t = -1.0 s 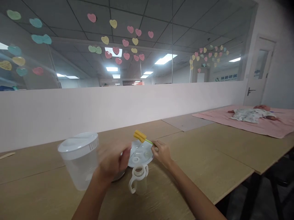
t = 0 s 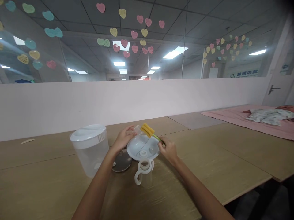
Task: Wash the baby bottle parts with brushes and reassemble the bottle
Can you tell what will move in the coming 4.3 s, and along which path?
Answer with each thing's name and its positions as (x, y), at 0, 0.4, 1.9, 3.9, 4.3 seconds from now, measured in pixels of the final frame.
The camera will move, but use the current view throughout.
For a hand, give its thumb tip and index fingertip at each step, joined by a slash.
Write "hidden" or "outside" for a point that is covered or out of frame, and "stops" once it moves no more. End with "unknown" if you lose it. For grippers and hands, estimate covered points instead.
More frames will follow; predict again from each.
yellow sponge brush with green handle: (155, 136) (151, 142) (152, 144) (151, 139) (151, 139)
clear bottle cap: (136, 130) (139, 139) (142, 141) (124, 154) (124, 154)
left hand: (137, 133)/(135, 127) (140, 132)/(144, 133) (145, 148)/(144, 138) (123, 155)/(128, 151) (123, 153)/(126, 149)
right hand: (161, 142)/(157, 140) (158, 147)/(153, 141) (158, 148)/(154, 143) (156, 144)/(154, 140) (156, 145)/(154, 141)

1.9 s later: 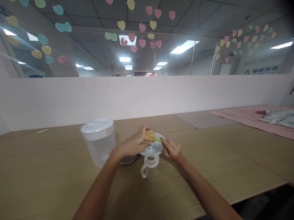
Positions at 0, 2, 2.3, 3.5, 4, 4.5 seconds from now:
clear bottle cap: (149, 136) (129, 148) (130, 148) hidden hidden hidden
left hand: (152, 142)/(151, 133) (128, 149)/(133, 145) (128, 147)/(131, 143) (140, 148)/(141, 149) (140, 147)/(140, 149) unknown
right hand: (163, 144)/(160, 139) (162, 140)/(160, 136) (162, 141)/(159, 137) (163, 143)/(160, 141) (160, 145)/(163, 149) (159, 143)/(159, 146)

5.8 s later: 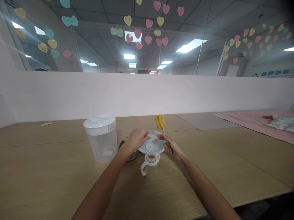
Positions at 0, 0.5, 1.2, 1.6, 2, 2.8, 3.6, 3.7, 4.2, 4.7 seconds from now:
yellow sponge brush with green handle: (164, 131) (165, 129) (163, 132) (163, 133) (161, 134) (163, 132) (160, 134) (160, 134) (162, 135) (164, 140)
clear silicone nipple: (151, 136) (148, 126) (147, 125) (146, 125) (145, 124) (146, 126) (144, 127) (142, 125) (129, 149) (130, 153)
left hand: (150, 137)/(148, 140) (147, 128)/(147, 128) (148, 126)/(147, 126) (147, 124)/(146, 126) (146, 124)/(145, 124) (145, 127)/(145, 128) (142, 131)/(144, 125) (141, 129)/(142, 123) (129, 149)/(130, 146) (136, 144)/(139, 143)
right hand: (163, 135)/(158, 137) (166, 133)/(164, 139) (165, 136)/(163, 137) (166, 136)/(163, 137) (163, 138)/(161, 140) (166, 135)/(164, 137) (163, 137)/(163, 139) (163, 137)/(163, 140) (168, 140)/(165, 138) (171, 140)/(168, 141)

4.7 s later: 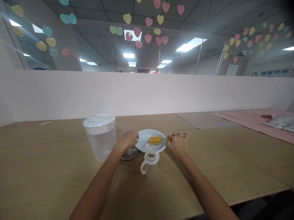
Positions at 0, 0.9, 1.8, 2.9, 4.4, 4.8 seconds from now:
yellow sponge brush with green handle: (164, 139) (162, 135) (164, 132) (163, 130) (159, 138) (160, 136)
clear baby bottle with white handles: (151, 164) (151, 164) (151, 164) (151, 164) (143, 138) (140, 134)
white screw collar ring: (149, 145) (145, 136) (145, 129) (129, 152) stops
left hand: (136, 143)/(139, 142) (146, 140)/(145, 134) (147, 133)/(146, 125) unknown

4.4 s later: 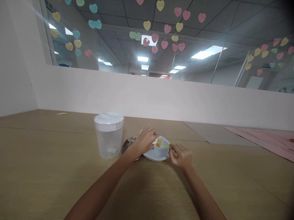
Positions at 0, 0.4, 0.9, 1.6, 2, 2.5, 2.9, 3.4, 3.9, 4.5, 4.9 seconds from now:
yellow sponge brush with green handle: (165, 145) (166, 144) (178, 150) (178, 171) (176, 166) stops
clear baby bottle with white handles: (148, 142) (146, 138) (158, 142) (159, 170) (152, 168) stops
thin wire straw brush: (154, 146) (154, 146) (154, 146) (154, 146) (154, 146) (154, 146) (149, 147) (154, 138) (165, 104) (169, 108) (170, 104)
bottle straw with disc and white weight: (127, 150) (127, 150) (127, 150) (127, 150) hidden hidden hidden (128, 150) (147, 128) (149, 128) (154, 129)
left hand: (155, 148)/(159, 139) (150, 142)/(154, 137) (165, 142)/(158, 123) (164, 179)/(169, 155) (154, 162)/(155, 146) (138, 150)/(135, 149) (138, 146)/(134, 151) (136, 143)/(135, 143) (149, 127)/(150, 127) (151, 126)/(154, 125) (155, 128)/(157, 132)
right hand: (171, 149)/(170, 148) (174, 147)/(173, 148) (182, 152)/(181, 154) (176, 164)/(178, 167) (177, 154)/(179, 161) (168, 149)/(168, 152) (153, 145)/(152, 147) (158, 138)/(155, 139) (160, 117)/(160, 115) (157, 119)/(156, 118) (161, 117)/(160, 116)

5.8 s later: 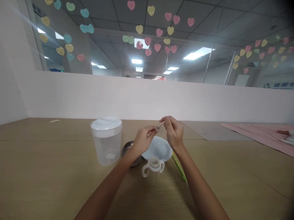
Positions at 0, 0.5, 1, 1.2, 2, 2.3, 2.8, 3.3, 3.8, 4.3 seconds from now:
white screw collar ring: (132, 157) (132, 157) (132, 157) (132, 157) (132, 157) (132, 157) (132, 157) (132, 157) (131, 154) (131, 146)
thin wire straw brush: (162, 125) (162, 126) (178, 124) (187, 124) (151, 152) (151, 152) (151, 152) hidden hidden hidden
bottle straw with disc and white weight: (155, 133) (156, 133) (162, 135) (154, 135) (150, 133) (150, 134) (157, 148) (156, 148) (153, 145) (152, 148)
left hand: (158, 130)/(162, 130) (161, 133)/(164, 136) (164, 135)/(168, 135) (157, 134)/(161, 133) (152, 134)/(153, 132) (152, 132)/(150, 133) (138, 142)/(139, 146) (133, 155)/(134, 152) (130, 152)/(131, 150) (129, 142)/(133, 142)
right hand: (166, 118)/(160, 126) (167, 116)/(164, 124) (192, 110)/(186, 118) (203, 114)/(198, 120) (154, 135)/(153, 128) (151, 134)/(146, 131) (159, 149)/(155, 150) (157, 148)/(153, 148) (151, 145)/(148, 143) (152, 146)/(148, 145)

